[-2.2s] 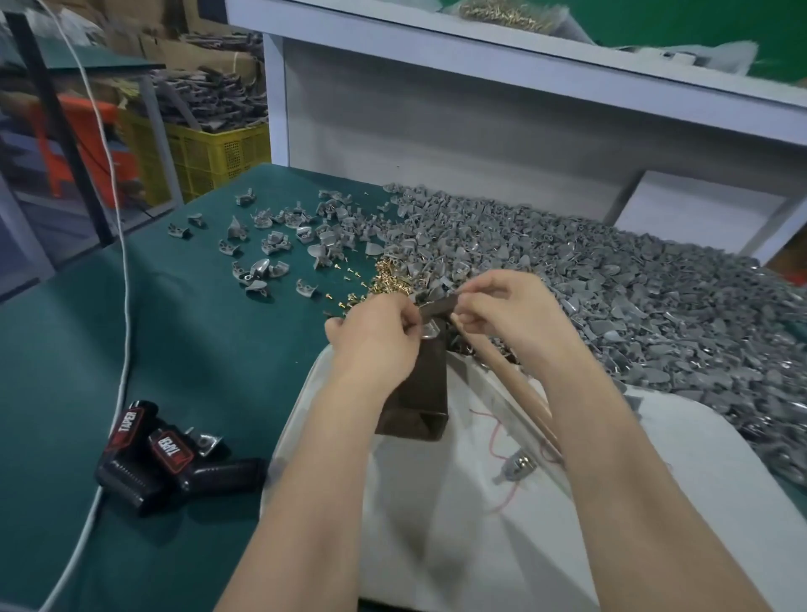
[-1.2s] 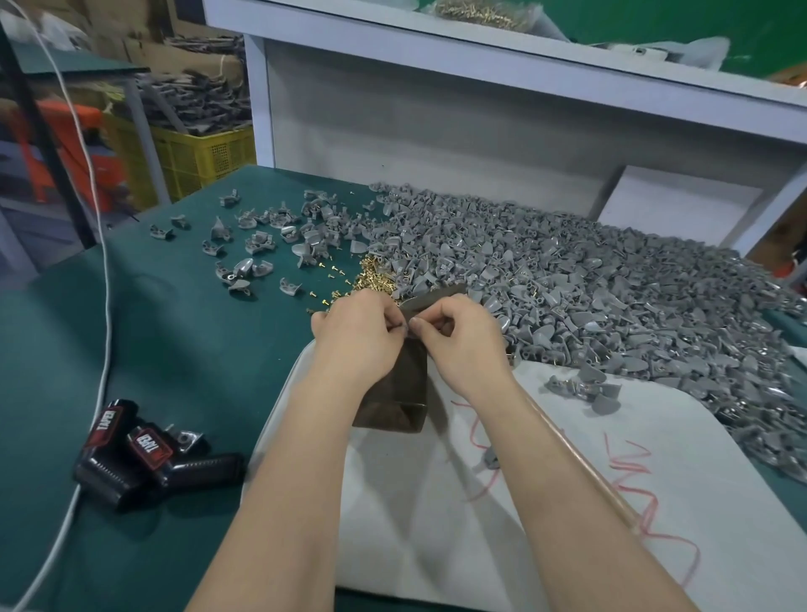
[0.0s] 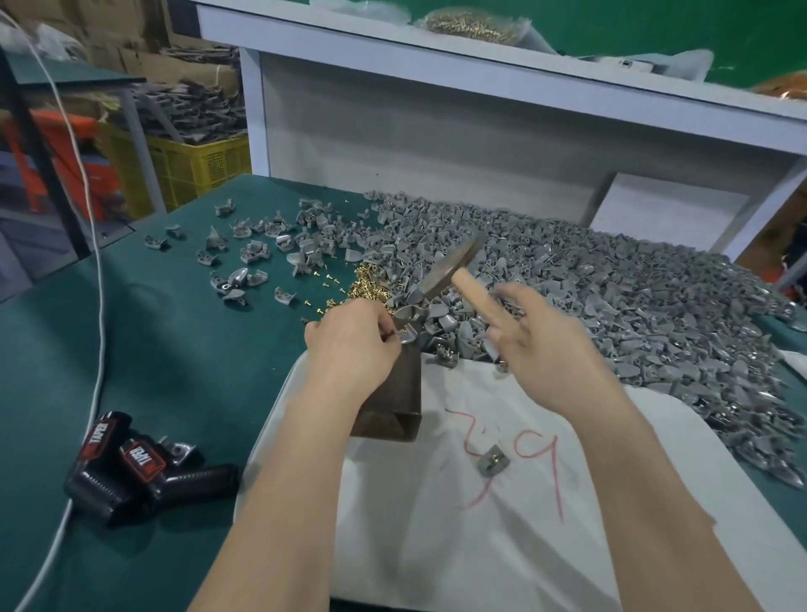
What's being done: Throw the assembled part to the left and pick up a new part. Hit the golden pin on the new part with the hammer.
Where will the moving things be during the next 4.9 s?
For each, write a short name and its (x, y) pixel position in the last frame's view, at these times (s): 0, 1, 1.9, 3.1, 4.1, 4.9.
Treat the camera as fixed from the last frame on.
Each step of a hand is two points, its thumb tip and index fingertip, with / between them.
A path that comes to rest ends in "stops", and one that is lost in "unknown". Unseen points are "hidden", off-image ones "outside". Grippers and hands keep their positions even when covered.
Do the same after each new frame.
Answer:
wooden-handled hammer: (485, 305) (489, 330) hidden (488, 382) stops
small gray plastic part: (406, 334) (402, 332) (416, 311) hidden hidden hidden
left hand: (394, 329)/(398, 329) (396, 334)/(394, 337) (410, 312)/(414, 306) (258, 287)/(244, 273) (245, 298)/(230, 282) (289, 257)/(291, 255)
right hand: (489, 327)/(489, 294) (489, 341)/(476, 284) (420, 315)/(413, 311) (294, 300)/(293, 303) (291, 288)/(286, 271) (349, 243)/(342, 234)

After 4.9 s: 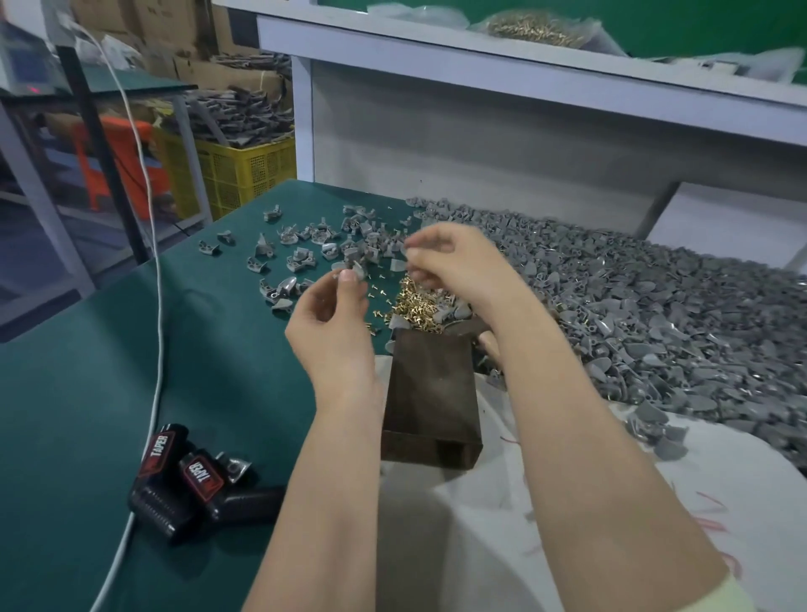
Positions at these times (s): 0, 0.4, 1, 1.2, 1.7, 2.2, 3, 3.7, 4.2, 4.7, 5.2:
wooden-handled hammer: (492, 346) (492, 346) (492, 346) (492, 346) (492, 346) (492, 346) (492, 346) (543, 338) (562, 339) (534, 365) (509, 354)
small gray plastic part: (349, 269) (311, 273) (457, 313) (465, 348) (472, 359) (462, 355) (470, 360) (451, 350) (450, 348) (445, 351) (468, 349)
left hand: (346, 272)/(349, 270) (309, 271)/(316, 274) (454, 314)/(455, 317) (458, 353)/(465, 350) (475, 323)/(479, 335) (464, 356)/(463, 355) (461, 356)/(464, 361) (442, 344)/(441, 344) (447, 346)/(441, 353) (439, 347)/(437, 349) (457, 338)/(463, 339)
right hand: (404, 258)/(397, 249) (370, 324)/(371, 313) (456, 279)/(454, 279) (499, 334)/(486, 329) (479, 330)/(476, 325) (472, 346)/(466, 344) (482, 343)/(468, 340) (540, 356)/(540, 323) (569, 357)/(559, 295) (535, 381)/(517, 325) (492, 336)/(497, 313)

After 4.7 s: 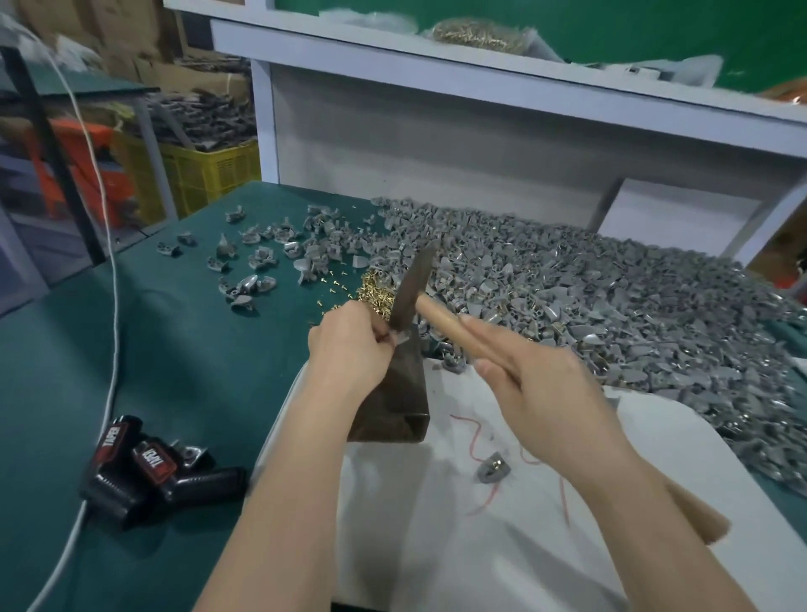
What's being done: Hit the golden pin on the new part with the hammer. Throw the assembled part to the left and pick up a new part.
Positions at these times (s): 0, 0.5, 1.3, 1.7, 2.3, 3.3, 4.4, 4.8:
wooden-handled hammer: (473, 343) (451, 333) (406, 313) stops
small gray plastic part: (398, 337) (419, 334) hidden hidden hidden hidden hidden hidden
small gray plastic part: hidden hidden hidden (350, 263) (332, 265) (416, 340) (283, 258) (340, 265)
left hand: (392, 333)/(391, 336) (409, 324)/(414, 325) (225, 304)/(207, 291) (323, 273)/(323, 249) (335, 265)/(324, 239) (411, 332)/(411, 334) (284, 271)/(285, 268) (336, 271)/(335, 269)
right hand: (476, 358)/(459, 308) (438, 319)/(445, 300) (253, 307)/(250, 310) (357, 271)/(355, 259) (349, 259)/(346, 247) (427, 312)/(413, 306) (401, 293)/(392, 297) (381, 309)/(385, 290)

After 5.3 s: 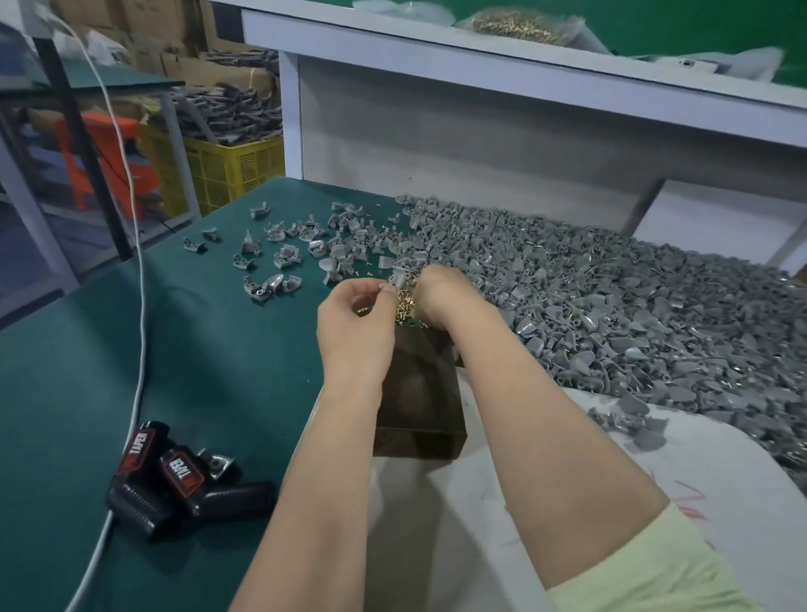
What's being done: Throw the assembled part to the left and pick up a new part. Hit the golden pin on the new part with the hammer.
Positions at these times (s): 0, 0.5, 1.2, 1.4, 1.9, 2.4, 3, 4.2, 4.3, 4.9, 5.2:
wooden-handled hammer: (455, 328) (455, 328) (455, 328) (455, 328) (455, 328) (455, 328) (455, 328) (472, 330) (507, 364) (543, 379) (538, 375)
small gray plastic part: (396, 279) (383, 281) (442, 346) (444, 346) (438, 346) (446, 349) (445, 349) (444, 350) (443, 350) (434, 346) (433, 346)
left hand: (388, 283)/(394, 283) (378, 282)/(381, 282) (428, 336)/(435, 333) (427, 338)/(435, 336) (430, 337)/(435, 336) (428, 340)/(435, 338) (427, 340)/(438, 342) (430, 339)/(434, 342) (430, 339)/(434, 343) (423, 341)/(430, 345) (425, 345)/(429, 345)
right hand: (423, 306)/(423, 305) (413, 316)/(419, 312) (458, 322)/(443, 320) (452, 328)/(440, 325) (440, 336)/(433, 335) (447, 321)/(440, 327) (451, 330)/(449, 332) (466, 325)/(467, 308) (495, 347)/(513, 346) (516, 374)/(503, 305) (516, 378)/(490, 313)

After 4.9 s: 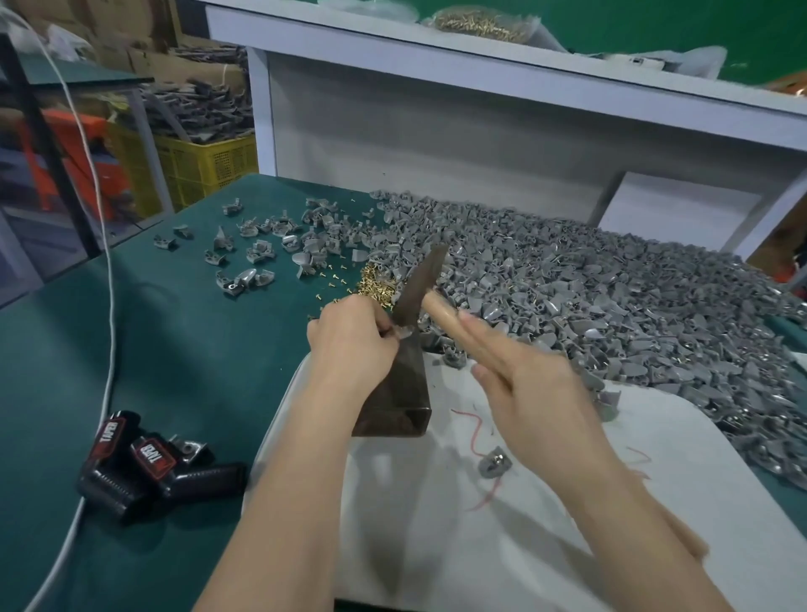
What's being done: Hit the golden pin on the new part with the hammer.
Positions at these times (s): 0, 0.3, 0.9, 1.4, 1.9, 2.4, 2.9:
wooden-handled hammer: (473, 341) (470, 338) (463, 340) (484, 333) (499, 321) (498, 307) (486, 340)
right hand: (476, 352)/(459, 287) (475, 357)/(449, 295) (475, 362)/(452, 296) (485, 355)/(472, 296) (497, 341)/(491, 282) (499, 329)/(496, 266) (483, 352)/(477, 322)

